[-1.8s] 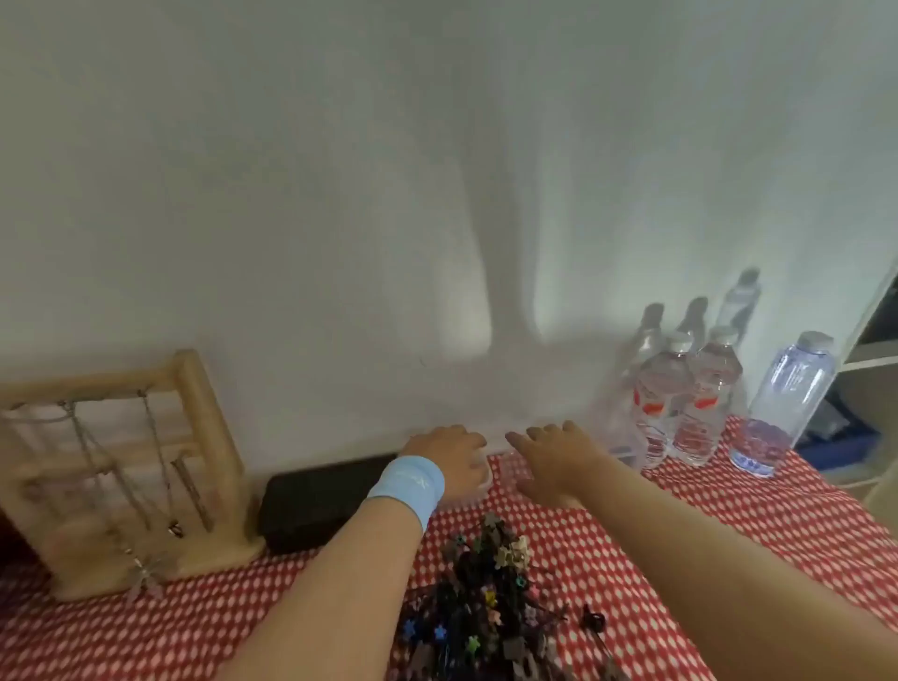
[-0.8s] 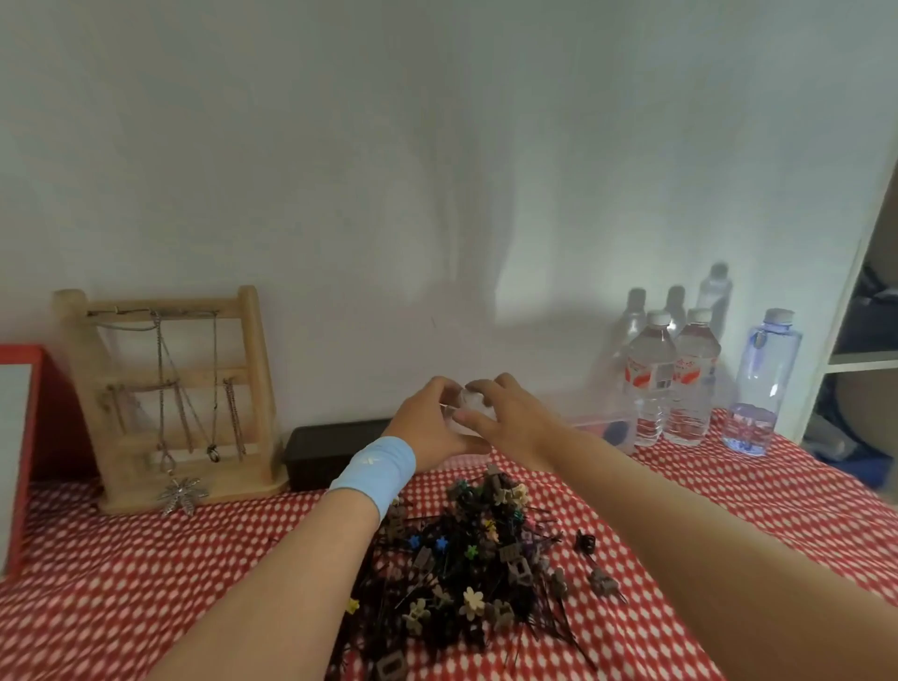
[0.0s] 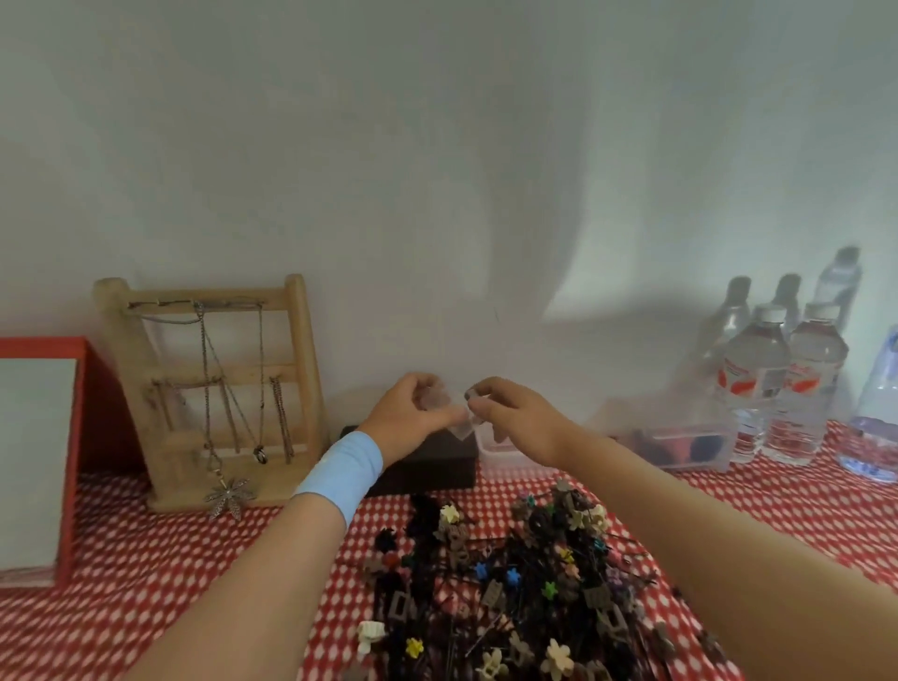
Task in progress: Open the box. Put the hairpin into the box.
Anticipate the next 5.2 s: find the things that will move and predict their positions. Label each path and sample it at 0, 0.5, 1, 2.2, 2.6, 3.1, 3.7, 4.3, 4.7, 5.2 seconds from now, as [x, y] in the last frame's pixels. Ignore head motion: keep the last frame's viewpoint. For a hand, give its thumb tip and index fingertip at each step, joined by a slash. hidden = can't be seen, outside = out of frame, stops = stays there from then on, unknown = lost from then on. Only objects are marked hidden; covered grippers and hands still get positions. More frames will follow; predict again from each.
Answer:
dark translucent hinged box: [418, 462] [418, 462] [418, 462] [424, 455] [401, 459] [406, 451] stops
small clear round container: [448, 410] [340, 504] [415, 445] hidden [324, 542] stops
clear round lid: [457, 407] [349, 491] [432, 441] [623, 489] stops
left hand: [469, 411]/[443, 380] [365, 525]/[349, 504] [407, 439]/[411, 411] [406, 483]/[402, 439] [373, 462]/[388, 434] [373, 420]/[383, 395] [386, 448]/[391, 449] [374, 480]/[385, 475] [388, 465]/[405, 450] [390, 483]/[405, 478]
right hand: [471, 397]/[467, 394] [346, 478]/[348, 465] [417, 478]/[427, 415] [445, 469]/[443, 445] [443, 460]/[446, 458] [444, 481]/[436, 397] [429, 438]/[435, 432] [443, 461]/[429, 442] [446, 439]/[423, 427] [431, 463]/[409, 470]

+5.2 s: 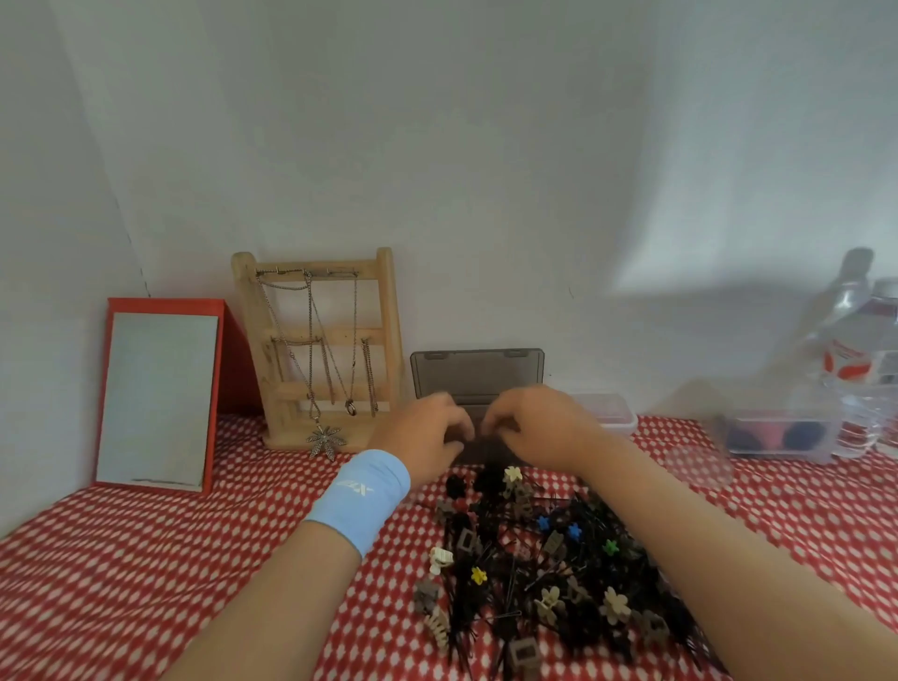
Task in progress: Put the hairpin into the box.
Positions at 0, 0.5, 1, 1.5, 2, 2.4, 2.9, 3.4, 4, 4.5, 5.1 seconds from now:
small cream flower clip: [512, 475] [512, 475] [512, 475] [512, 475] [516, 478] [510, 464] [497, 440] stops
left hand: [462, 436]/[476, 434] [469, 484]/[477, 477] [464, 404]/[475, 399] [454, 438]/[465, 437] [458, 492]/[472, 479] [457, 458]/[472, 457] [463, 430]/[470, 421] [448, 508]/[456, 499] [473, 408]/[481, 391] [474, 477]/[497, 476] [471, 451]/[475, 435]
right hand: [500, 422]/[480, 428] [488, 453]/[466, 442] [511, 395]/[501, 361] [533, 422]/[500, 381] [525, 458]/[477, 463] [512, 466]/[496, 459] [505, 426]/[496, 423] [514, 491]/[489, 477] [515, 403]/[493, 402] [498, 497]/[485, 487] [517, 514]/[504, 504]

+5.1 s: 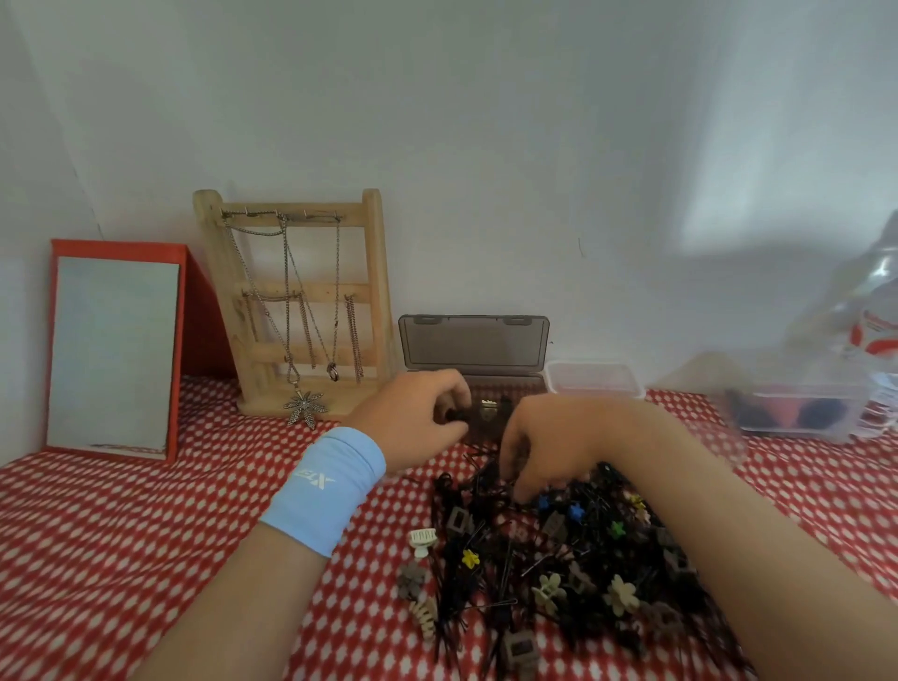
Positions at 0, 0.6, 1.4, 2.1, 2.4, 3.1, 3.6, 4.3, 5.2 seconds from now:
white rectangular claw clip: [421, 541] [421, 541] [421, 541] [421, 541] [416, 552] [438, 432] [450, 370] [491, 408] hidden
grey square claw clip: [460, 521] [460, 521] [460, 521] [460, 521] [460, 521] [471, 456] hidden hidden hidden
left hand: [466, 422]/[470, 405] [479, 388]/[485, 374] [471, 450]/[471, 452] [450, 504]/[453, 502] [435, 544]/[437, 528] [442, 440]/[459, 449] [466, 377]/[475, 353] [467, 393]/[475, 365] [442, 470]/[445, 459]
right hand: [514, 492]/[499, 480] [509, 482]/[505, 452] [485, 434]/[472, 434] [487, 496]/[463, 467] [478, 488]/[465, 489] [478, 451]/[468, 460] [510, 367]/[506, 367] [527, 400]/[498, 367] [469, 471]/[455, 452]

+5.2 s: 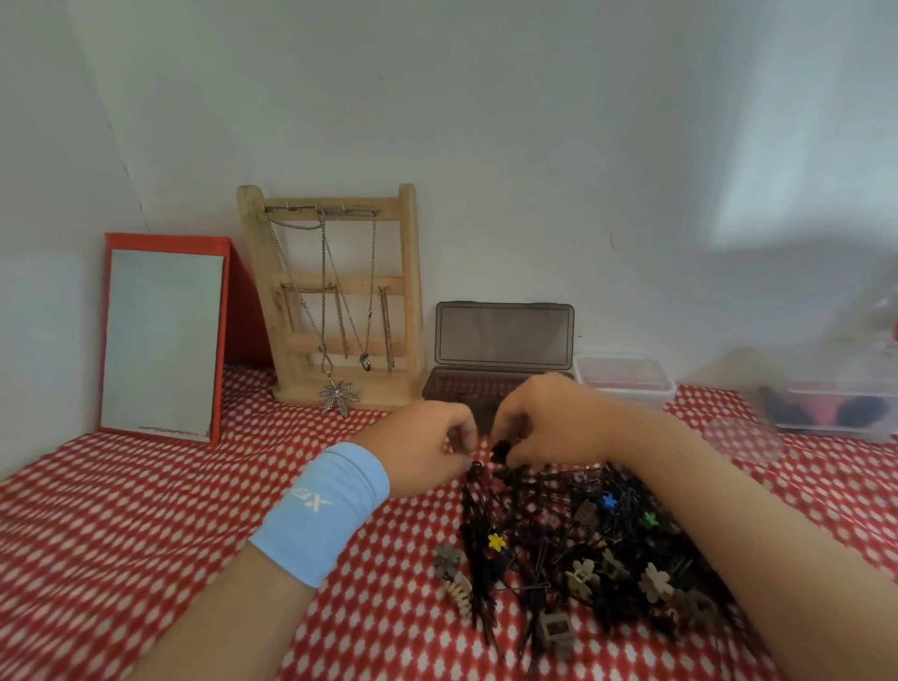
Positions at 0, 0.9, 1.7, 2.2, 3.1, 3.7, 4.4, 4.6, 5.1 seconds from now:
left hand: [475, 457]/[477, 447] [506, 386]/[514, 359] [453, 552]/[455, 541] [460, 508]/[474, 500] [451, 484]/[469, 478] [462, 437]/[468, 441] [491, 444]/[502, 450] [491, 454]/[499, 461] [505, 370]/[518, 356]
right hand: [501, 459]/[487, 441] [545, 379]/[520, 345] [464, 530]/[451, 529] [511, 474]/[500, 467] [490, 558]/[477, 528] [500, 435]/[483, 449] [540, 401]/[515, 400] [539, 388]/[525, 396] [549, 379]/[531, 345]

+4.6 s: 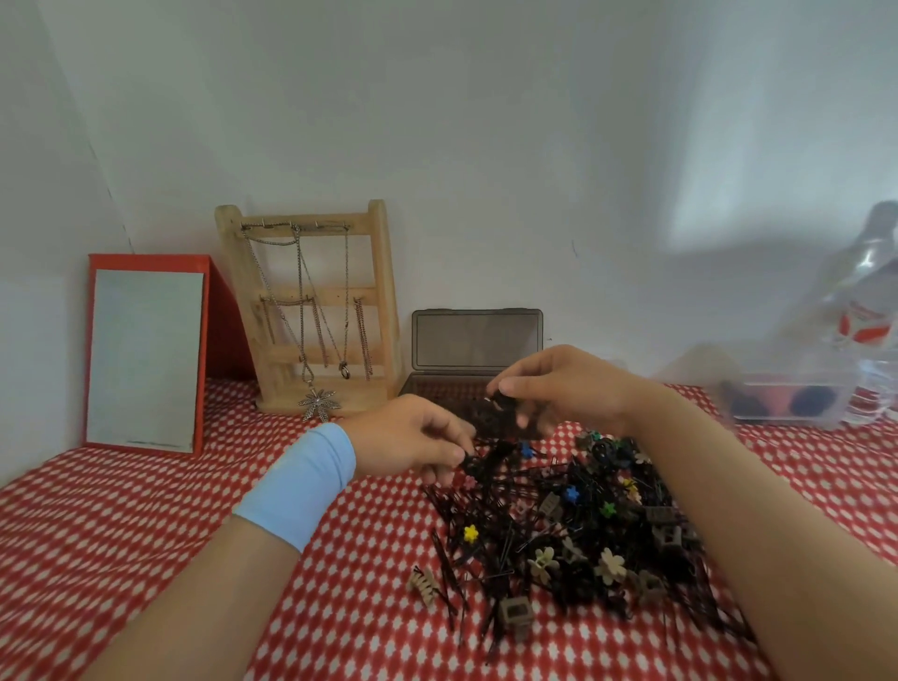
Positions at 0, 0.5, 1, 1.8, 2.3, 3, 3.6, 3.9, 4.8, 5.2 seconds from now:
beige wavy claw clip: [424, 587] [424, 587] [424, 587] [424, 587] [424, 587] [419, 558] [465, 538] [461, 514] [463, 401] [463, 364]
taupe square claw clip: [515, 615] [515, 615] [515, 615] [515, 615] [515, 615] [515, 615] [515, 615] [515, 615] [485, 469] hidden
beige flower claw clip: [542, 563] [542, 563] [542, 563] [542, 563] [542, 563] [542, 563] [542, 563] [542, 563] [524, 477] [498, 367]
left hand: [459, 452]/[467, 458] [475, 373]/[488, 359] [475, 462]/[479, 451] [468, 472]/[474, 470] [497, 444]/[488, 424] [459, 547]/[462, 541] [497, 501]/[509, 528] [477, 489]/[489, 512] [489, 483]/[501, 458] [478, 379]/[485, 351]
right hand: [503, 388]/[491, 396] [516, 380]/[499, 348] [499, 447]/[475, 447] [498, 439]/[481, 435] [478, 424]/[472, 394] [548, 508]/[521, 494] [546, 471]/[530, 499] [512, 528]/[507, 535] [522, 461]/[525, 474] [500, 358]/[500, 364]

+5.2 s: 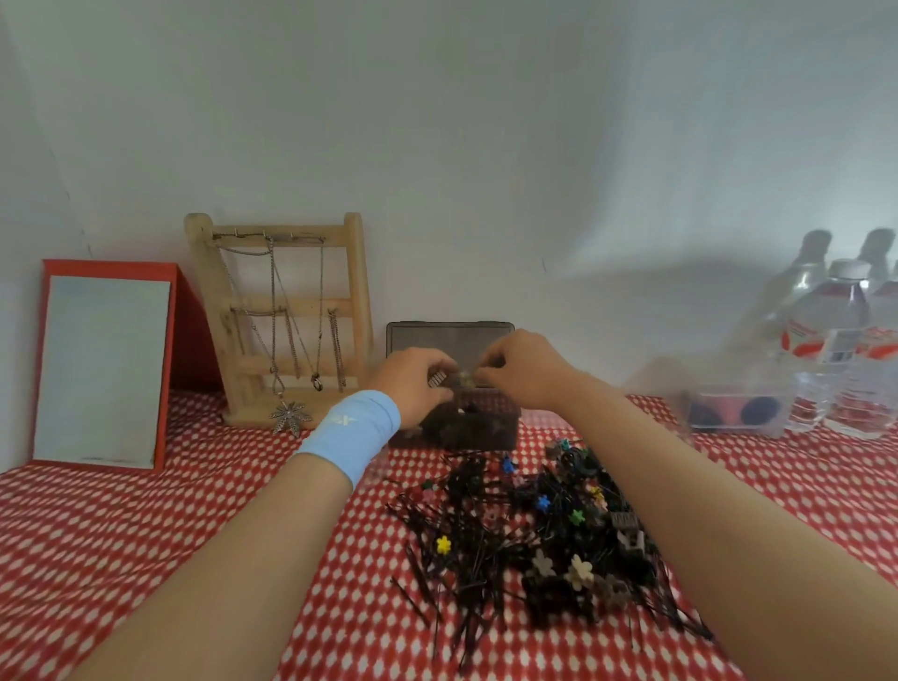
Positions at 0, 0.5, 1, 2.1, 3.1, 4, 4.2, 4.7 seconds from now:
left hand: [452, 391]/[458, 364] [496, 433]/[502, 430] [569, 612]/[570, 572] [472, 394]/[475, 368] [558, 435]/[570, 432] [589, 423]/[593, 418] [597, 421]/[597, 405] [497, 377]/[510, 363]
right hand: [474, 370]/[473, 376] [513, 410]/[497, 418] [580, 511]/[565, 505] [503, 388]/[493, 381] [600, 445]/[586, 443] [596, 438]/[593, 429] [590, 409]/[583, 404] [522, 370]/[519, 365]

